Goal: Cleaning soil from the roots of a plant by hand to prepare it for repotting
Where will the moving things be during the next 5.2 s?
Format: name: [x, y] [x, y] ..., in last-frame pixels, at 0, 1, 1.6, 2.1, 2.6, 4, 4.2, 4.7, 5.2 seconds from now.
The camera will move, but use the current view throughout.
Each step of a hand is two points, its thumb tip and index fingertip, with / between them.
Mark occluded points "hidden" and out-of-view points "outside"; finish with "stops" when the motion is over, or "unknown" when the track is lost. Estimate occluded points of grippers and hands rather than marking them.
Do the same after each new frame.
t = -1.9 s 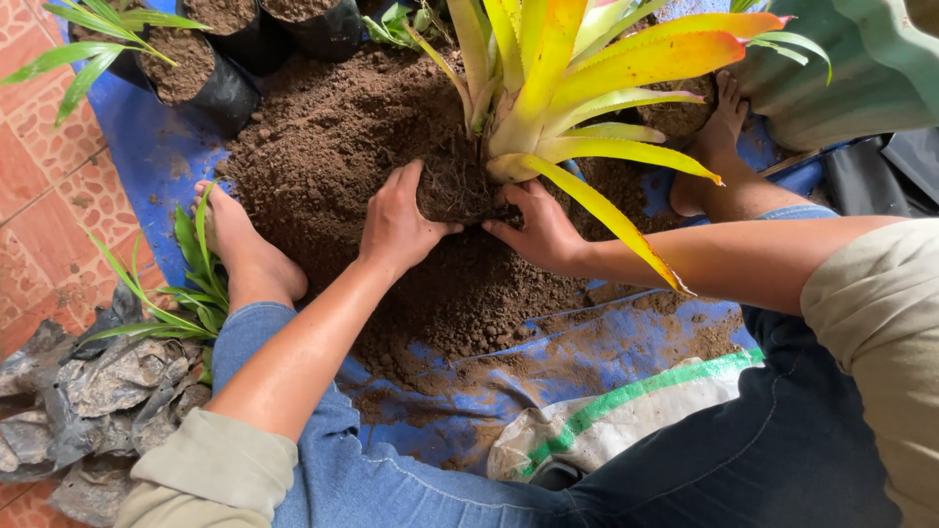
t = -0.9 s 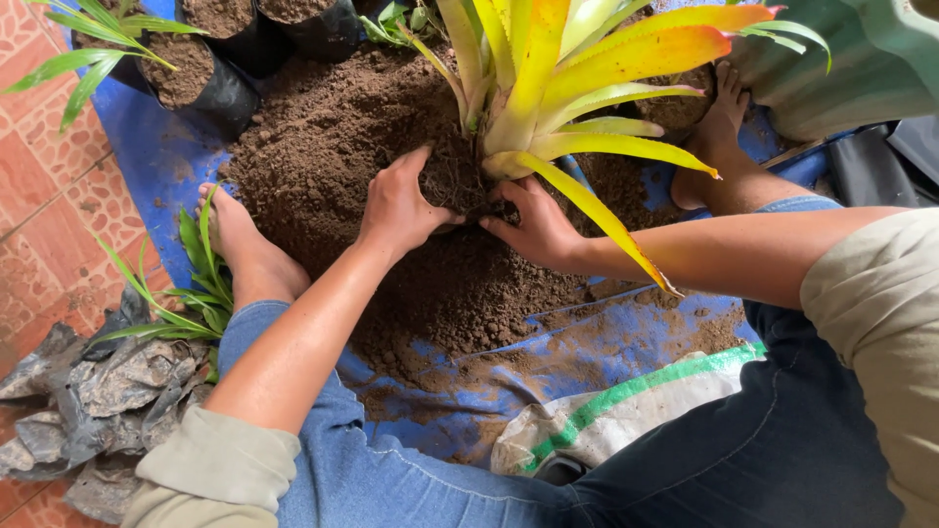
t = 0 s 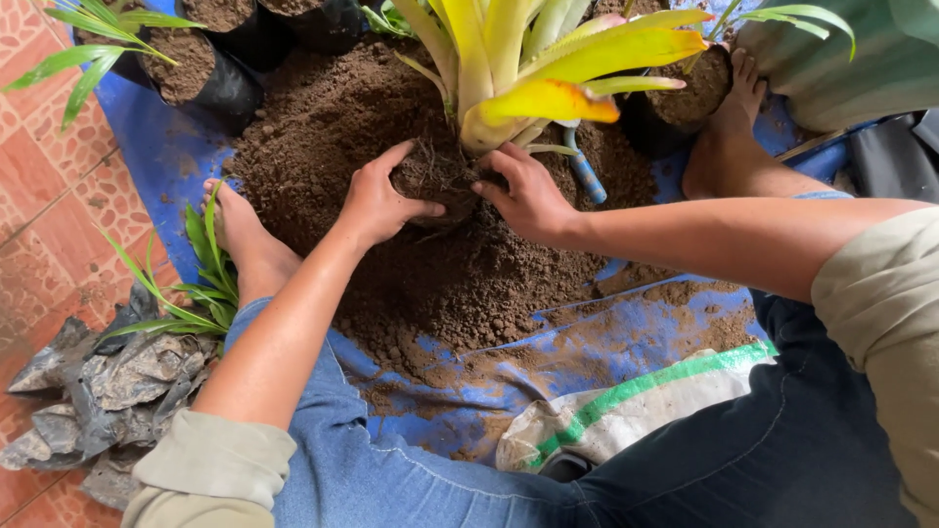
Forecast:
yellow-green bromeliad plant with root ball: [481, 117] [445, 98] [431, 80] [402, 102] [383, 90] [362, 77] [365, 76] [365, 79] [402, 81]
left hand: [449, 212]/[410, 145] [441, 191]/[388, 128] [446, 184]/[401, 93] [434, 175]/[407, 118] [413, 161]/[386, 102] [387, 142]/[371, 93] [386, 143]/[370, 94] [388, 145]/[373, 100] [414, 151]/[412, 123]
right hand: [472, 185]/[482, 172] [486, 186]/[499, 162] [435, 185]/[441, 106] [432, 180]/[443, 98] [444, 203]/[447, 91] [457, 162]/[461, 89] [485, 135]/[461, 107] [485, 169]/[440, 95] [440, 162]/[430, 134]

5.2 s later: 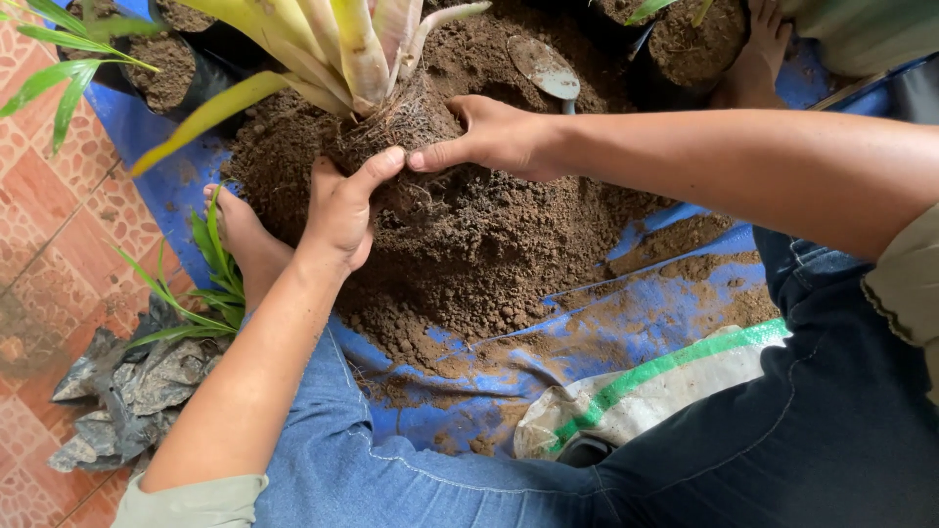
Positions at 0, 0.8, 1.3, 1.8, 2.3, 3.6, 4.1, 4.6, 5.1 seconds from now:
yellow-green bromeliad plant with root ball: [374, 85] [369, 94] [361, 96] [353, 91] [344, 72] [326, 55] [337, 64] stops
left hand: [394, 159]/[393, 127] [431, 188]/[349, 105] [431, 180]/[357, 108] [421, 172]/[351, 112] [397, 169]/[344, 94] [384, 163]/[336, 91] [398, 171]/[344, 89] [398, 175]/[344, 97] [393, 175]/[337, 100]
right hand: [420, 169]/[416, 135] [429, 184]/[451, 79] [427, 184]/[430, 86] [419, 173]/[425, 83] [436, 196]/[431, 64] [458, 145]/[436, 66] [502, 155]/[464, 93] [505, 141]/[463, 110] [506, 129]/[488, 123]

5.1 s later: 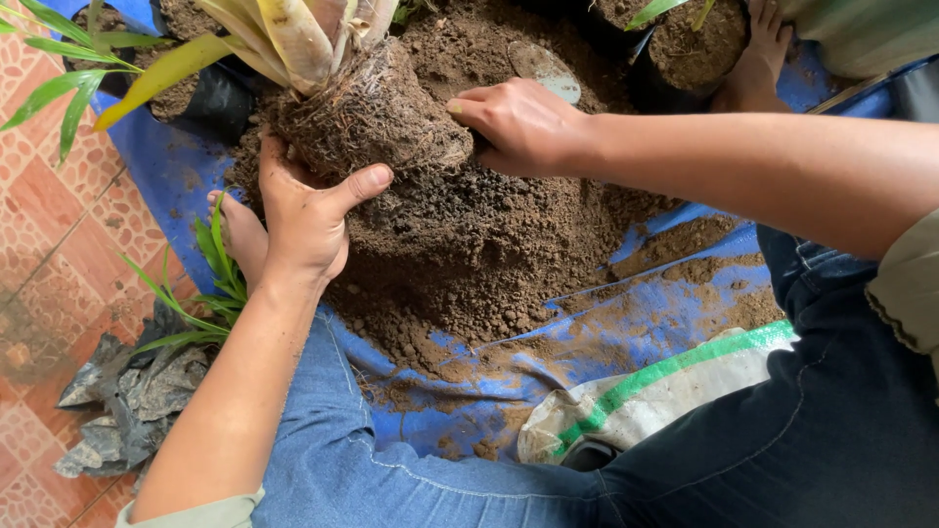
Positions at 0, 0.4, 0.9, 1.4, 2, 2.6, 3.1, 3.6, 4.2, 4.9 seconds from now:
yellow-green bromeliad plant with root ball: [326, 73] [324, 72] [334, 77] [388, 75] [383, 95] [381, 94] [398, 77] [397, 107] [398, 123] [420, 128]
left hand: [381, 181]/[323, 105] [378, 179]/[322, 107] [384, 187]/[318, 108] [429, 193]/[325, 86] [427, 189]/[339, 103] [423, 178]/[347, 115] [428, 193]/[387, 129] [444, 194]/[415, 180] [427, 223]/[389, 186] [406, 243]/[399, 220]
right hand: [497, 133]/[479, 127] [500, 122]/[489, 129] [472, 114]/[423, 89] [426, 160]/[438, 78] [421, 177]/[416, 101] [415, 176]/[404, 103] [425, 156]/[440, 74] [393, 184]/[435, 148] [518, 215]/[508, 175] [519, 204]/[518, 174]

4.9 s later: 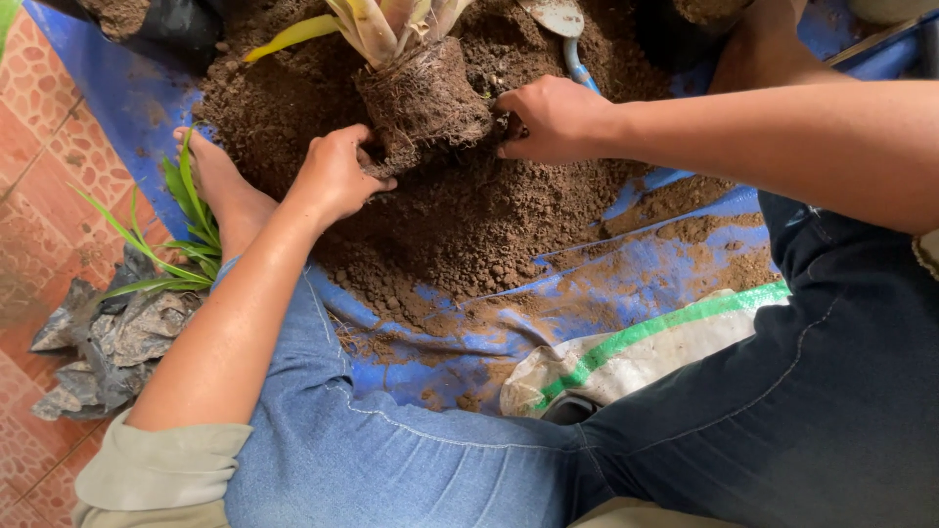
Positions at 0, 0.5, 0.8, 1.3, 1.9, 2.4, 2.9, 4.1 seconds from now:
yellow-green bromeliad plant with root ball: [406, 59] [406, 52] [405, 54] [408, 47] [402, 20] [402, 23] [391, 22] [382, 24]
left hand: [388, 185]/[382, 160] [417, 170]/[372, 162] [396, 162]/[373, 166] [395, 171]/[378, 164] [398, 176]/[382, 171] [397, 177]/[385, 174] [388, 170]/[376, 166] [426, 162]/[379, 70]
right hand: [508, 150]/[508, 118] [497, 144]/[505, 116] [502, 125]/[517, 125] [479, 153]/[508, 135] [490, 155]/[503, 135] [486, 150]/[505, 141] [491, 143]/[502, 135] [454, 128]/[444, 90]

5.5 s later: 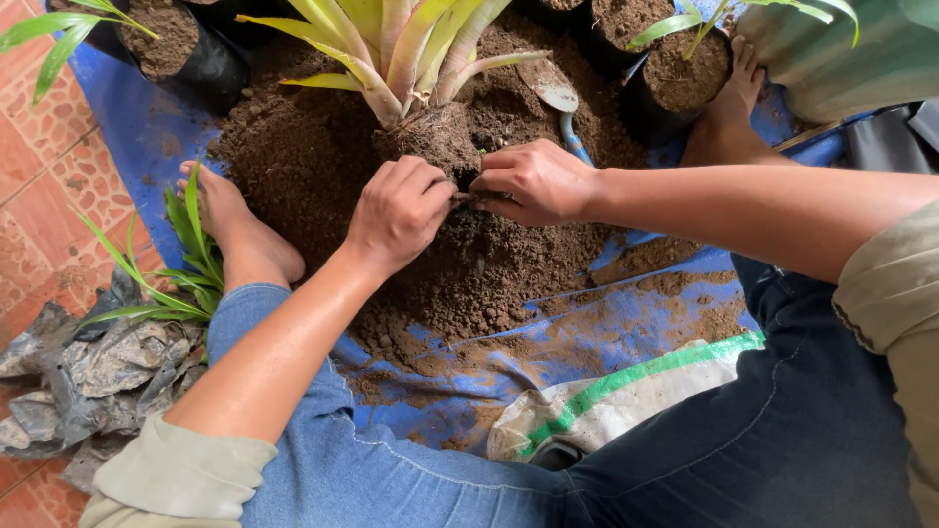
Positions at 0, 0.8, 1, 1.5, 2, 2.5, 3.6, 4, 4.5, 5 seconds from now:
left hand: [448, 188]/[449, 191] [426, 199]/[384, 155] [436, 205]/[358, 133] [445, 194]/[370, 126] [445, 195]/[375, 126] [442, 200]/[375, 130] [440, 201]/[374, 133] [439, 203]/[382, 145] [436, 201]/[383, 148] [438, 206]/[375, 146]
right hand: [480, 199]/[487, 194] [462, 192]/[480, 137] [453, 186]/[468, 125] [468, 168]/[464, 131] [489, 160]/[485, 148] [474, 182]/[468, 136] [493, 182]/[496, 173] [514, 166]/[518, 161] [516, 155]/[514, 151] [492, 182]/[501, 171]

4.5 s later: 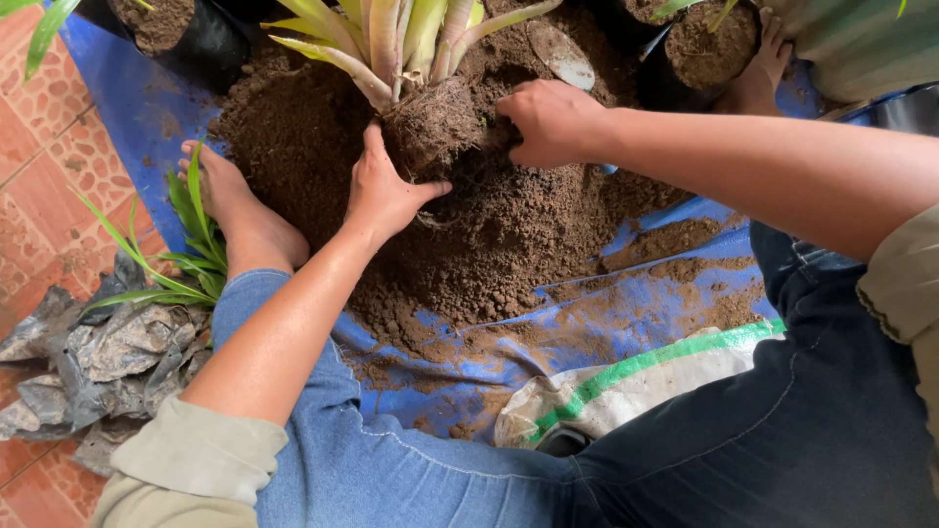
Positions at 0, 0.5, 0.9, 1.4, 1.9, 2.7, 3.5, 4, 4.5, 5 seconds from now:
right hand: [524, 140]/[523, 136] [500, 168]/[510, 156] [470, 186]/[492, 170] [478, 167]/[500, 171] [495, 163]/[497, 143] [533, 125]/[540, 129] [495, 154]/[521, 160] [481, 182]/[468, 109] [470, 144]/[469, 131] [461, 147]/[463, 139]

